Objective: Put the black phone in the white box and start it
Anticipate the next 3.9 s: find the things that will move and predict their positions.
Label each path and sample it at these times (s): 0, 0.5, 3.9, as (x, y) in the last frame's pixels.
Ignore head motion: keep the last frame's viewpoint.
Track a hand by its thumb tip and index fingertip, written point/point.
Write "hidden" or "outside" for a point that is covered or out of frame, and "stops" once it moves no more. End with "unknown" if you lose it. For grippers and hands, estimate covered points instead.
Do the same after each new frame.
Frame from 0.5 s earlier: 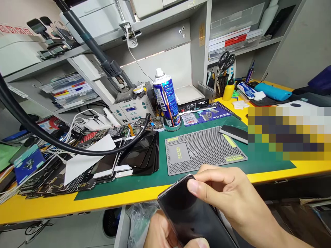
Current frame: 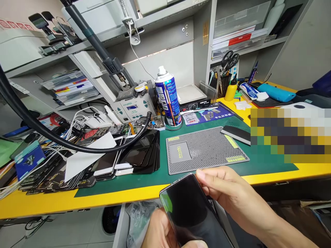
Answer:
black phone with patterned back: (194, 214) (201, 219) hidden
right hand: (196, 168)/(206, 200) (192, 177)/(190, 182) unknown

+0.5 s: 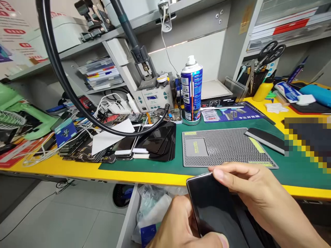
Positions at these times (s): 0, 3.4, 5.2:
white lidded box with small oval window: (129, 10) (129, 10) outside

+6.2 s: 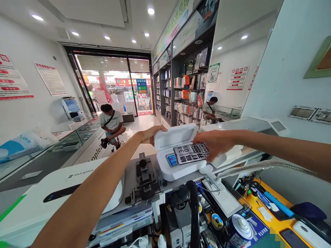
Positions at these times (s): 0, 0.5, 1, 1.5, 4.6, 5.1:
black phone with patterned back: (190, 153) (178, 155) (179, 156) (178, 157) hidden hidden
right hand: (190, 152)/(191, 136) (194, 156)/(181, 147) (193, 156)/(181, 148) (193, 160)/(180, 150) unknown

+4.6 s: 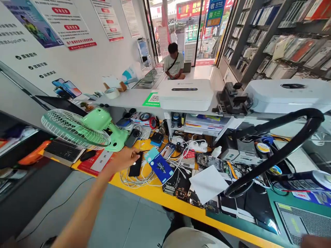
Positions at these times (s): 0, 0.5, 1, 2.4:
blue and teal flat package: (159, 165) (159, 164) (136, 162) (117, 158)
white multi-head charging cable: (142, 178) (142, 178) (155, 173) (144, 171)
left hand: (145, 158)/(143, 155) (155, 163)/(153, 163) (137, 160)/(141, 160) (120, 163)/(117, 161)

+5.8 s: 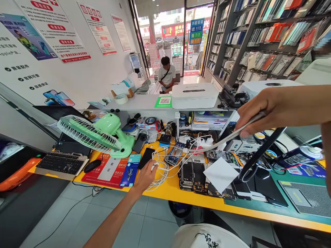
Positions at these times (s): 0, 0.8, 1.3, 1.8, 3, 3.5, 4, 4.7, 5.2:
white multi-head charging cable: (178, 162) (164, 167) (166, 156) (154, 133) (296, 67) (274, 47) (232, 72) hidden hidden
left hand: (155, 168)/(158, 166) (159, 160)/(164, 157) unknown
right hand: (233, 108)/(244, 117) (165, 159)/(168, 159) (162, 150)/(165, 154) (173, 140)/(170, 121) outside/(319, 76) (286, 53)/(296, 51) (252, 69)/(254, 69) unknown

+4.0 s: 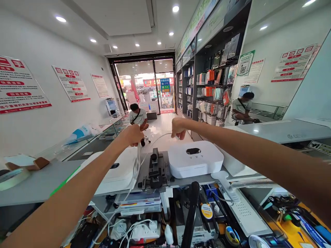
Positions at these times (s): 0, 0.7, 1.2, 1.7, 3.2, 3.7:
white multi-head charging cable: (147, 143) hidden hidden (165, 141) stops
left hand: (146, 135)/(142, 138) (179, 170)/(184, 145) (179, 169)/(184, 146) (178, 170)/(184, 146) (178, 170)/(183, 145) (182, 171)/(182, 145)

